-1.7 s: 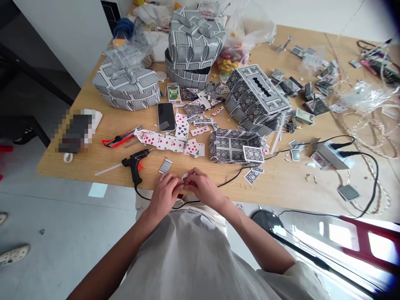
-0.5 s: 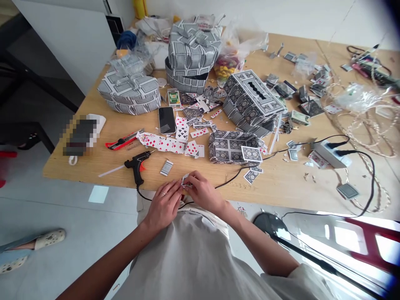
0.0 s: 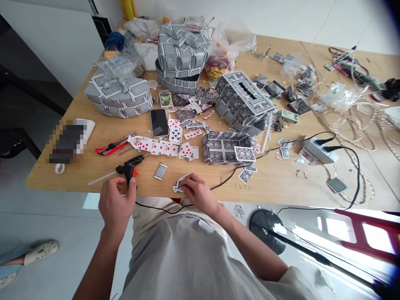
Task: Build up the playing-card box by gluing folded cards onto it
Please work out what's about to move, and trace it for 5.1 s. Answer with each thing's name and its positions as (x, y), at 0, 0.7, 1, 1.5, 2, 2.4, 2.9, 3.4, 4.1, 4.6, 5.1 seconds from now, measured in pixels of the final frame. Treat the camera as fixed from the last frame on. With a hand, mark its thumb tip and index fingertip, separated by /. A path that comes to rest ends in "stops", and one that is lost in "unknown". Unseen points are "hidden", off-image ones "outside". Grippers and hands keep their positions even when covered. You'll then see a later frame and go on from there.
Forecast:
black and orange hot glue gun: (129, 167) (136, 194) (151, 200) (153, 197) (152, 197) (153, 198) (148, 201) (147, 203) (154, 203) stops
left hand: (136, 179)/(129, 181) (146, 197)/(146, 200) (162, 202)/(153, 209) (164, 198)/(157, 204) (163, 198)/(156, 204) (163, 200)/(156, 205) (159, 202)/(155, 209) (158, 204)/(155, 211) (164, 205)/(160, 211) (164, 206)/(159, 214) (164, 205)/(157, 217)
right hand: (183, 186)/(178, 188) (182, 190)/(175, 183) (182, 190)/(175, 183) (181, 190)/(174, 182) (182, 190)/(174, 179) (182, 190)/(175, 180) (178, 182)/(180, 185) (177, 186)/(178, 180) (179, 192)/(177, 185) (179, 196)/(178, 189) (180, 195)/(178, 189)

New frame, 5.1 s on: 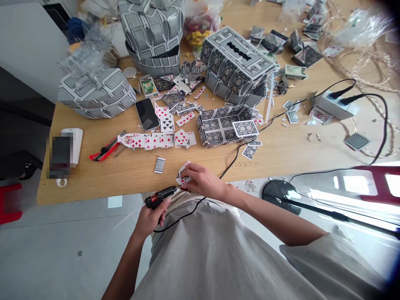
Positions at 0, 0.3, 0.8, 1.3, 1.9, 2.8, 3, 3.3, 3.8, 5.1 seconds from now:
black and orange hot glue gun: (159, 197) (159, 197) (158, 196) (157, 190) (150, 191) (124, 169) stops
left hand: (169, 199)/(165, 210) (169, 198)/(164, 211) (168, 196)/(166, 209) (165, 191)/(163, 201) (158, 192)/(160, 199) (131, 170)/(126, 187) (126, 171)/(121, 183) (181, 194)/(185, 180) (182, 196)/(185, 181) (179, 194)/(183, 184)
right hand: (183, 186)/(180, 180) (182, 186)/(180, 180) (185, 181)/(180, 180) (184, 180)/(181, 178) (183, 180)/(180, 177) (182, 180)/(178, 179) (184, 181)/(180, 181) (187, 182)/(183, 185) (192, 188)/(186, 185) (192, 189)/(182, 182)

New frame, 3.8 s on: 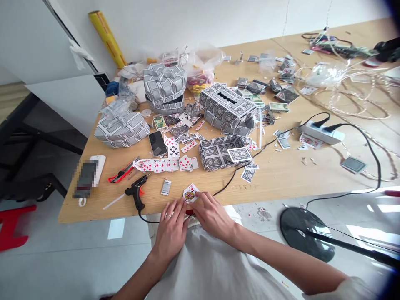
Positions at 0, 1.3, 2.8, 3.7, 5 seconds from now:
left hand: (186, 218)/(189, 203) (184, 216)/(188, 206) (182, 219)/(187, 205) (183, 218)/(187, 206) (189, 204)/(189, 194)
right hand: (195, 210)/(190, 206) (196, 211)/(186, 204) (191, 209)/(181, 197) (190, 211)/(181, 197) (180, 145)/(175, 141)

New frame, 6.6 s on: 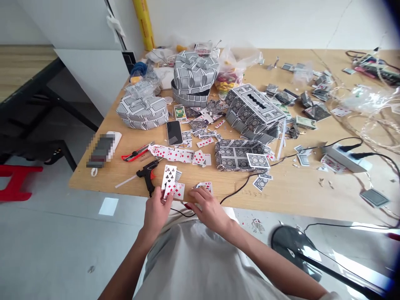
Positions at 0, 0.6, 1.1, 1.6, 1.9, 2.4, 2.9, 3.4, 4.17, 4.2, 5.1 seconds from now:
joined spade and diamond playing cards: (172, 185) (179, 185) (178, 188) (179, 186) (178, 185) (178, 187) stops
left hand: (173, 192)/(167, 196) (176, 192)/(171, 196) (174, 205)/(172, 205) (178, 201)/(179, 200) (178, 200)/(179, 199) (186, 218)/(189, 202) (186, 218)/(188, 201) (187, 217)/(188, 199) (186, 215)/(188, 196) (186, 215)/(188, 196) (176, 205)/(177, 191)
right hand: (189, 202)/(188, 198) (195, 196)/(188, 194) (187, 204)/(181, 203) (187, 199)/(183, 203) (186, 194)/(183, 198) (188, 195)/(185, 198) (188, 196)/(184, 199) (191, 197)/(185, 197) (194, 203)/(184, 198) (194, 203)/(184, 198) (185, 208)/(176, 204)

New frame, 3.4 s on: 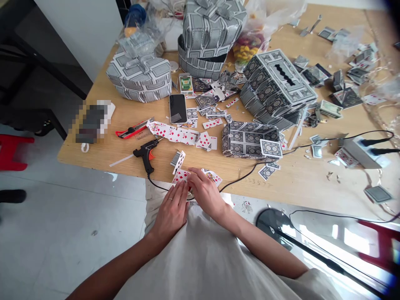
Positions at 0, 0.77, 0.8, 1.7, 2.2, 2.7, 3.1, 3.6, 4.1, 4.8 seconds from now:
left hand: (187, 201)/(189, 183) (186, 198)/(189, 180) (186, 198)/(189, 181) (176, 188)/(178, 174) (175, 184)/(175, 180) (174, 185)/(179, 179) (175, 185)/(178, 184) (174, 179)/(177, 182) (173, 179)/(176, 181) (170, 177)/(175, 177)
right hand: (192, 182)/(185, 180) (195, 187)/(185, 182) (195, 187)/(184, 182) (185, 192)/(176, 188) (193, 201)/(189, 201) (182, 177)/(177, 178) (187, 176)/(181, 180) (181, 178)/(183, 181) (176, 178)/(181, 179) (179, 174)/(177, 171)

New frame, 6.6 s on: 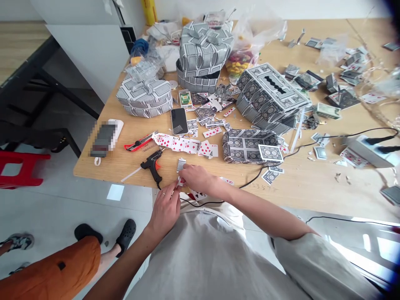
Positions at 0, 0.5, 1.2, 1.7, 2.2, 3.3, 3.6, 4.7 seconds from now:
black and orange hot glue gun: (151, 162) (151, 162) (151, 163) (137, 170) (146, 191) (157, 196) (157, 197) (155, 201)
left hand: (176, 196)/(183, 190) (177, 194)/(182, 191) (156, 170)/(149, 177) (146, 182)/(144, 178) (152, 200)/(147, 195) (161, 199)/(154, 196) (160, 199)/(154, 196) (159, 204)/(153, 201)
right hand: (185, 181)/(183, 179) (182, 181)/(182, 181) (181, 186)/(181, 187) (185, 194)/(183, 192) (186, 193)/(177, 186) (183, 193)/(173, 183) (183, 193)/(173, 183) (184, 189)/(177, 183)

